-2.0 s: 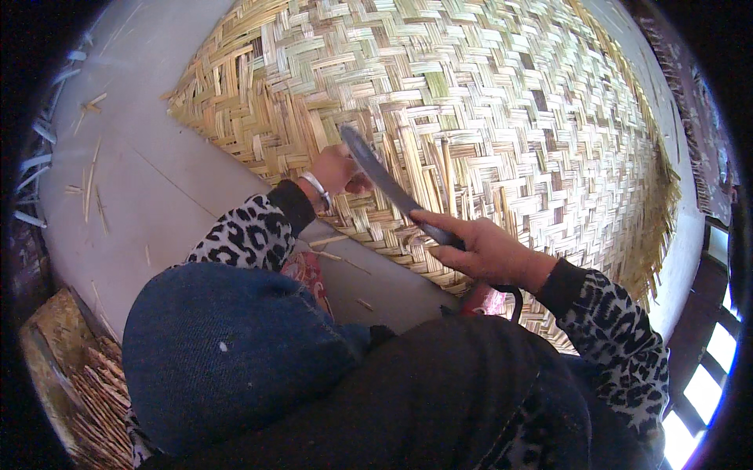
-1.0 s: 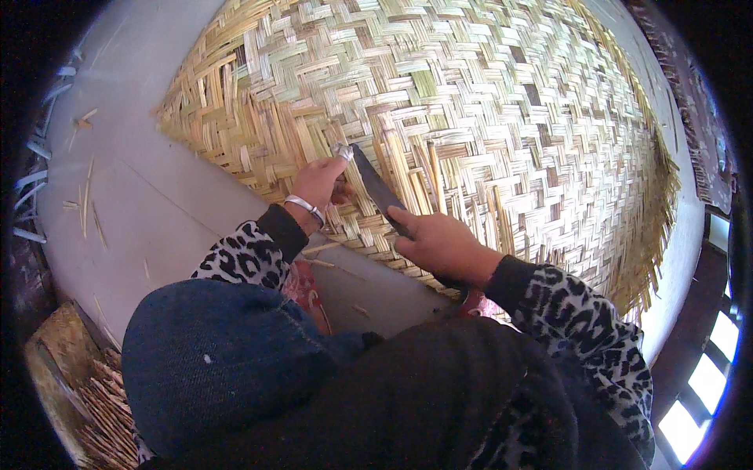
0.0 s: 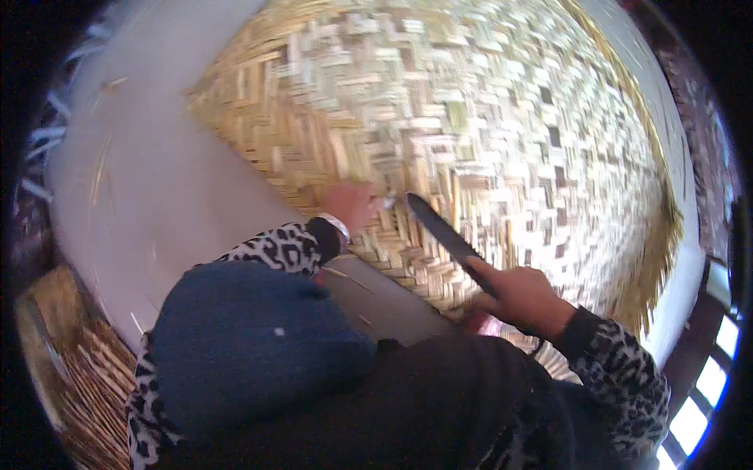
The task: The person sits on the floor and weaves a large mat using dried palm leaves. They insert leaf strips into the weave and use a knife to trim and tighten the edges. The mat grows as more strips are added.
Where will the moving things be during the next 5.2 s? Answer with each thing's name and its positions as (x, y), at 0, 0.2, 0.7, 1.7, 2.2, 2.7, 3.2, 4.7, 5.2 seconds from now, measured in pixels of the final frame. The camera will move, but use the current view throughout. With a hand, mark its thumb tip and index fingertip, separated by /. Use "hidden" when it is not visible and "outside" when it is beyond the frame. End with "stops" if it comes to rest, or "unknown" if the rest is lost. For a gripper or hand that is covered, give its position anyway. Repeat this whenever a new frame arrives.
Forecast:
long dark curved knife: (456, 248) (316, 85) (272, 92) (256, 64) (468, 54) (479, 262) (460, 224) (481, 247) (477, 235)
left hand: (383, 201)/(367, 202) (380, 206)/(369, 205) (386, 218)/(381, 208) (391, 230)/(392, 219) (375, 209)/(371, 204) (430, 156)/(433, 135) (409, 160)/(404, 150) (438, 185)/(430, 172) (430, 181)/(421, 175)
right hand: (479, 293)/(464, 252) (426, 191)/(386, 117) (326, 143)/(299, 105) (288, 110)/(278, 77) (469, 85)/(461, 43) (525, 302)/(506, 273) (484, 259)/(478, 233) (507, 287)/(505, 258) (498, 266)/(493, 241)

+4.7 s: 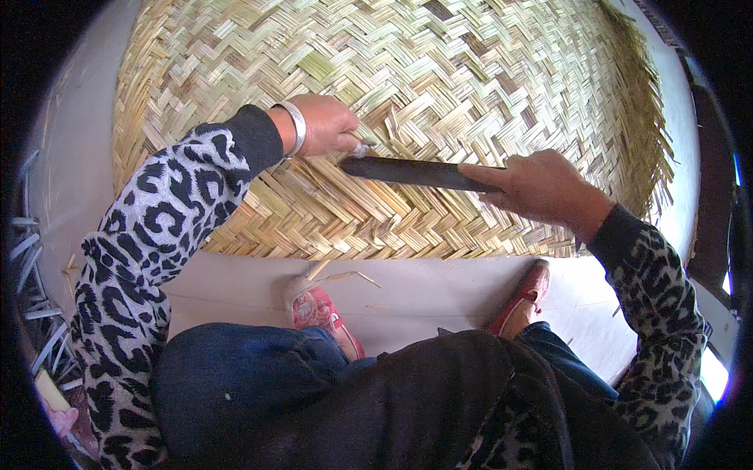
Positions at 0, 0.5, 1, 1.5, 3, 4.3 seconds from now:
long dark curved knife: (433, 175) (427, 163) (429, 153) (665, 220) (593, 198) (597, 186)
left hand: (349, 145)/(335, 138) (345, 144)/(335, 145) (385, 317)/(386, 299) (396, 287)/(401, 275) (531, 249)/(549, 229) (551, 238)/(558, 230)
right hand: (489, 200)/(467, 170) (471, 180)/(450, 157) (483, 177)/(464, 147) (651, 259)/(661, 242) (578, 228)/(596, 211) (573, 229)/(570, 220)

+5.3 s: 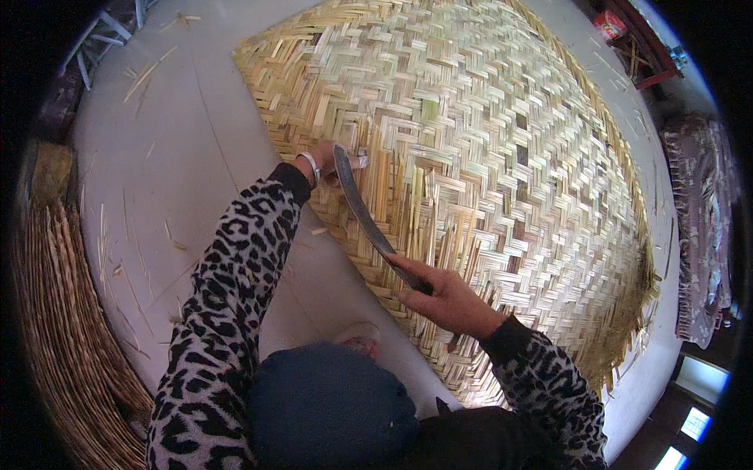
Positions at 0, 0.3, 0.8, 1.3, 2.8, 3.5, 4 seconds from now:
long dark curved knife: (375, 235) (384, 206) (377, 200) (374, 194) (396, 223) (377, 192) (377, 192)
left hand: (353, 160)/(347, 167) (354, 168)/(344, 173) (352, 151)/(348, 160) (352, 146)/(348, 158) (354, 157)/(341, 163) (353, 153)/(340, 164) (357, 151)/(334, 151)
right hand: (405, 297)/(395, 257) (400, 237)/(396, 226) (375, 227)/(383, 225) (375, 219)/(388, 224) (406, 266)/(409, 249) (380, 223)/(383, 205) (382, 228)/(385, 204)

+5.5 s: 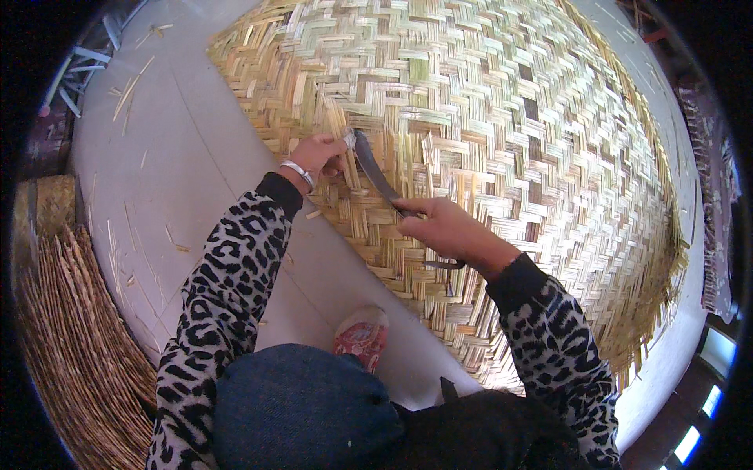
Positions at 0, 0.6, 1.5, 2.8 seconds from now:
long dark curved knife: (384, 188) (375, 180) (401, 224) (392, 197)
left hand: (346, 140)/(344, 148) (349, 139)/(342, 150) (363, 153)/(341, 153) (362, 148)/(360, 157)
right hand: (400, 225)/(400, 211) (374, 214)/(383, 197) (421, 279)/(420, 247) (395, 233)/(400, 206)

